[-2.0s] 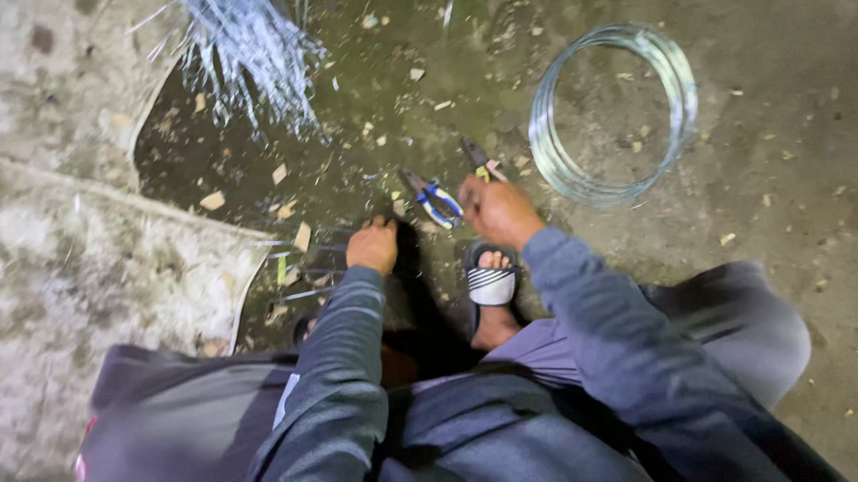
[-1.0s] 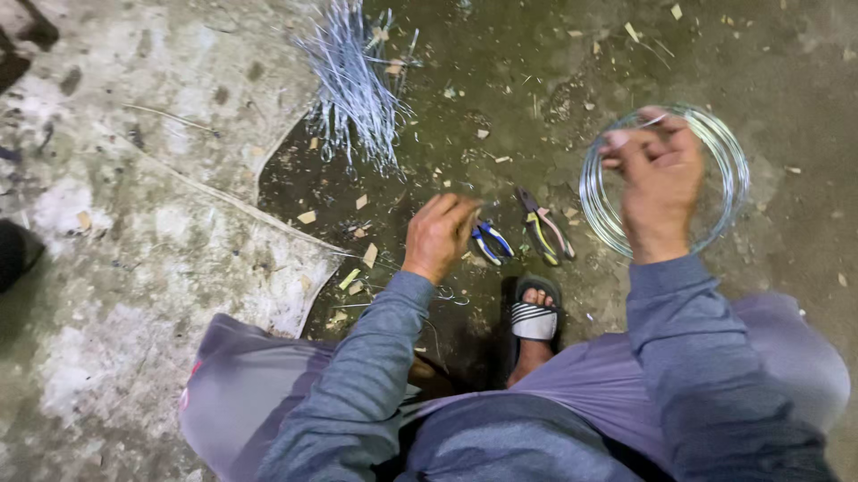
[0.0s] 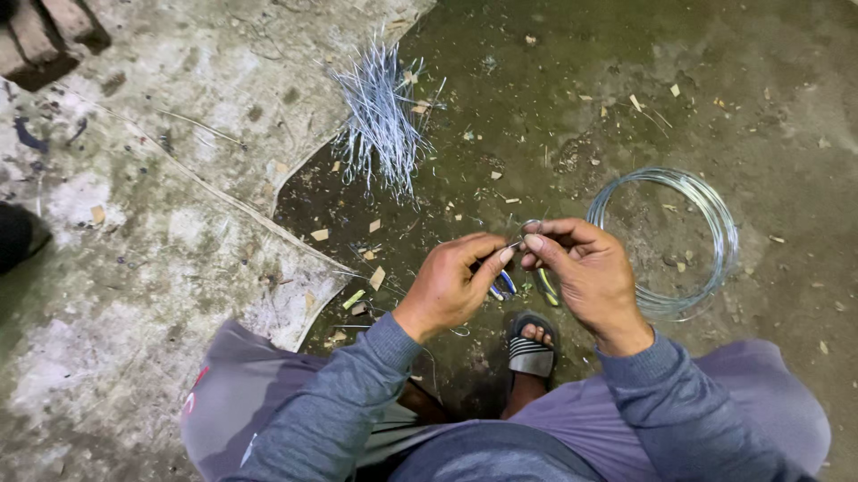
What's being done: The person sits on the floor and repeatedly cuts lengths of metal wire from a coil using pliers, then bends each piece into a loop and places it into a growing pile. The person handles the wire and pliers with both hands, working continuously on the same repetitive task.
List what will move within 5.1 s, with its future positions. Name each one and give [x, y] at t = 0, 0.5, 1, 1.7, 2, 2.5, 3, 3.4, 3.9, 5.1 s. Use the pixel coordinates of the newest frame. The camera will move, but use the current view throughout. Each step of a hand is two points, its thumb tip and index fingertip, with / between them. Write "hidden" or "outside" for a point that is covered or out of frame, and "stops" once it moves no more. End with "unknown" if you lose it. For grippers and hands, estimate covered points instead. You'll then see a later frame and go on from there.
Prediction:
looped metal wire strands: [517, 242] [536, 238] [530, 239] [536, 249] [535, 251] [537, 255] [521, 245] [509, 258] [515, 259] [518, 265]
left hand: [506, 256]/[506, 248] [527, 254]/[520, 234] [514, 250]/[518, 228] [517, 264]/[521, 237] [516, 265]/[521, 242] [523, 263]/[526, 250] [506, 252]/[510, 244] [496, 275]/[500, 263] [502, 261]/[504, 254] [506, 267]/[509, 256]
right hand: [537, 242]/[532, 231] [563, 232]/[561, 233] [564, 235]/[558, 238] [561, 249]/[547, 251] [552, 256]/[542, 254] [556, 261]/[552, 259] [535, 267]/[536, 256] [527, 288]/[523, 265] [523, 279]/[513, 280] [527, 268]/[522, 273]

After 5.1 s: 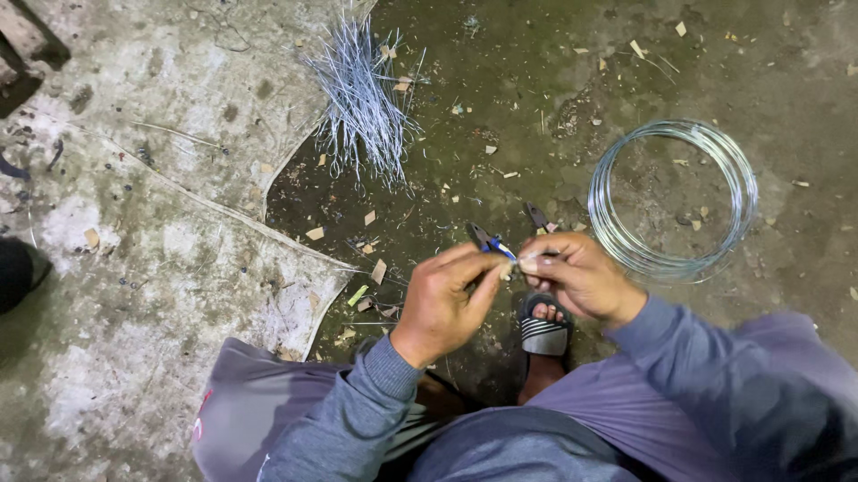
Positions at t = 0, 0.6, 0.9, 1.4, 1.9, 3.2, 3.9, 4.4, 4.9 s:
looped metal wire strands: [515, 264] [519, 282] [522, 276] [537, 297] [535, 284] [529, 289] [544, 306] [543, 298] [546, 306]
left hand: [499, 272]/[501, 260] [506, 302]/[509, 291] [508, 290]/[506, 281] [526, 310]/[529, 297] [519, 295]/[524, 281] [518, 291]/[520, 286] [534, 316]/[533, 308] stops
right hand: [526, 262]/[521, 268] [533, 224]/[544, 221] [540, 297]/[535, 266] [537, 286]/[536, 300] [560, 296]/[556, 270] [537, 308]/[539, 281] [547, 295]/[545, 312] [551, 309]/[555, 284] [560, 321]/[555, 311]

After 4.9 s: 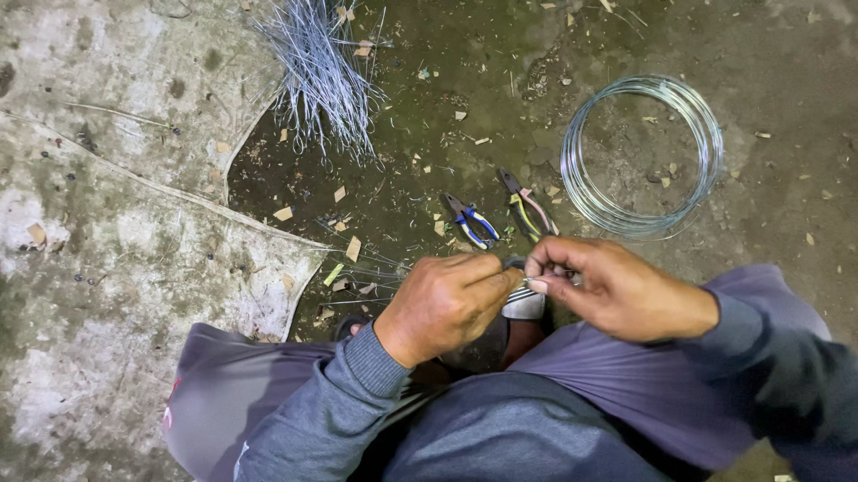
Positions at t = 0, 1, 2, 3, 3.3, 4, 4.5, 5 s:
looped metal wire strands: [524, 277] [533, 282] [449, 199] [347, 163] [382, 114] [491, 167] [439, 145] [405, 142]
left hand: [509, 292]/[515, 277] [519, 303]/[527, 287] [519, 261]/[513, 218] [334, 144]/[357, 137] [396, 177]/[410, 173] [456, 232]/[460, 222] [438, 201]/[449, 195] [422, 178]/[439, 177]
right hand: [538, 292]/[533, 282] [545, 291]/[542, 305] [580, 243]/[580, 237] [503, 299]/[500, 285] [494, 252]/[503, 238] [489, 267]/[490, 258] [492, 277]/[490, 268] [461, 300]/[453, 266]

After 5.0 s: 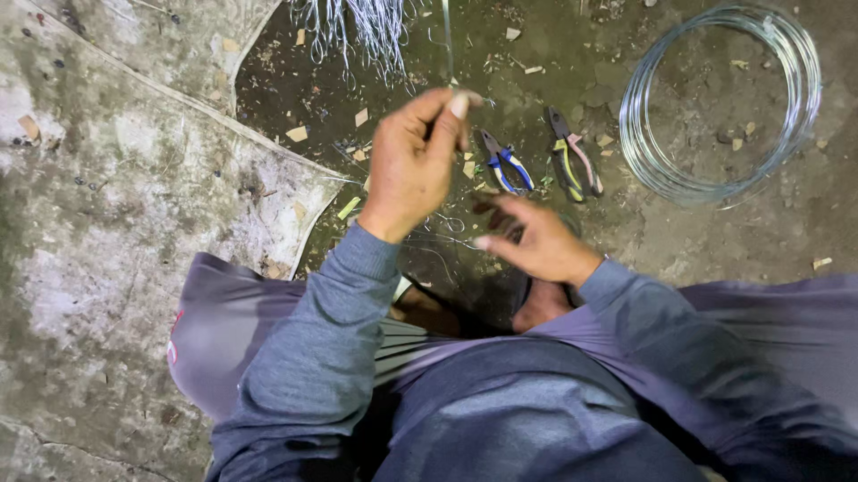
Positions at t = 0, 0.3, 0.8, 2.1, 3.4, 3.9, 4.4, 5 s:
blue and cream handled pliers: [503, 161] [503, 161] [503, 161] [516, 117] [537, 180] [538, 183] [539, 181] [530, 166]
looped metal wire strands: [448, 54] [510, 22] [555, 78] outside [589, 12] [588, 5] stops
left hand: [465, 102]/[483, 103] [490, 134]/[465, 74] [499, 189]/[497, 181] [460, 133]/[483, 147] [471, 154]/[485, 164] [473, 151]/[489, 162] [477, 150]/[490, 163] [459, 159]/[456, 127]
right hand: [485, 246]/[481, 208] [495, 190]/[486, 186] [574, 100]/[549, 106] [521, 148]/[515, 141] [534, 214]/[532, 196] [534, 209]/[534, 195] [540, 203]/[536, 189] [529, 201]/[517, 189]

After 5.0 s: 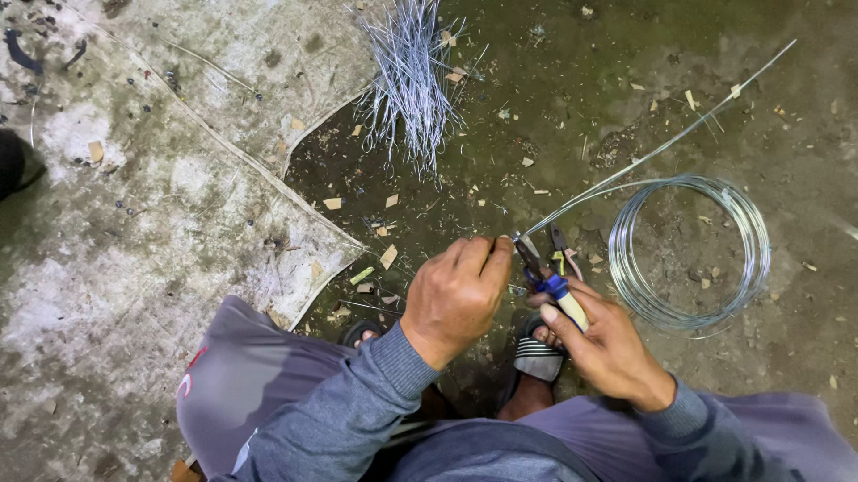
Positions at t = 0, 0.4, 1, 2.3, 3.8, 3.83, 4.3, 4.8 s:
blue and cream handled pliers: [551, 283] [551, 288] [551, 289] [558, 295] [572, 307] [572, 307] [585, 278] [634, 249]
looped metal wire strands: [619, 175] [608, 176] [616, 170] [618, 178] [616, 171] [616, 173] [559, 194] [582, 216]
left hand: [499, 265]/[502, 239] [507, 264]/[508, 248] [507, 253]/[514, 249] [507, 254]/[519, 263] [514, 275]/[530, 291] [514, 275]/[530, 291] [509, 258]/[520, 264] [526, 279]/[537, 282]
right hand: [544, 312]/[534, 299] [546, 316]/[538, 302] [543, 314]/[541, 300] [543, 321]/[542, 311] [551, 320]/[550, 306] [552, 320]/[551, 306] [571, 304]/[564, 287] [590, 283]/[580, 268]

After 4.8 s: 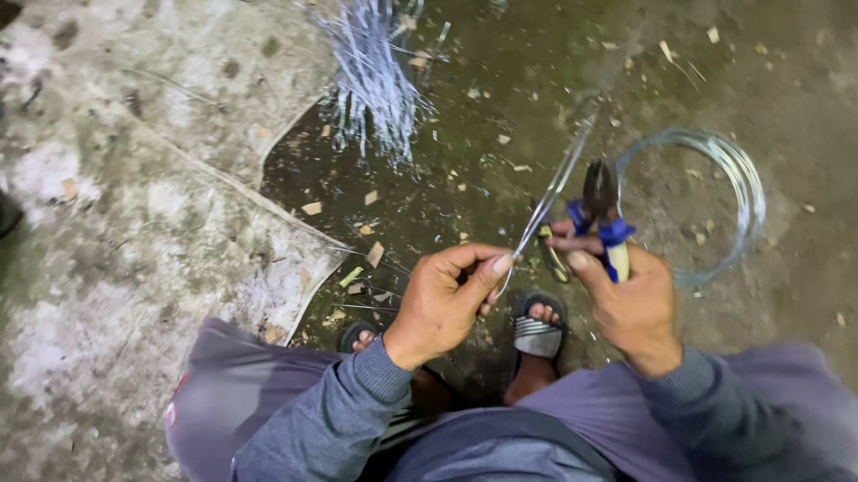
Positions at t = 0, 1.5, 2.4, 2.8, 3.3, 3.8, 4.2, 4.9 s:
blue and cream handled pliers: [599, 221] [595, 226] [530, 256] [518, 279] [534, 253] [585, 292] stops
looped metal wire strands: [552, 191] [574, 191] [440, 173] [380, 181] [372, 129] [549, 188] [520, 226] [546, 173]
left hand: [504, 263]/[517, 264] [546, 306]/[543, 297] [460, 210]/[476, 204] [349, 149]/[371, 133] [372, 156]/[386, 138] [507, 243]/[513, 236] [510, 255]/[513, 233] [454, 291]/[450, 291]
right hand: [572, 257]/[561, 243] [558, 261]/[556, 254] [514, 288]/[511, 282] [512, 306]/[508, 299] [538, 276]/[544, 274] [573, 231]/[556, 210] [715, 209]/[709, 197] [700, 197]/[691, 177]

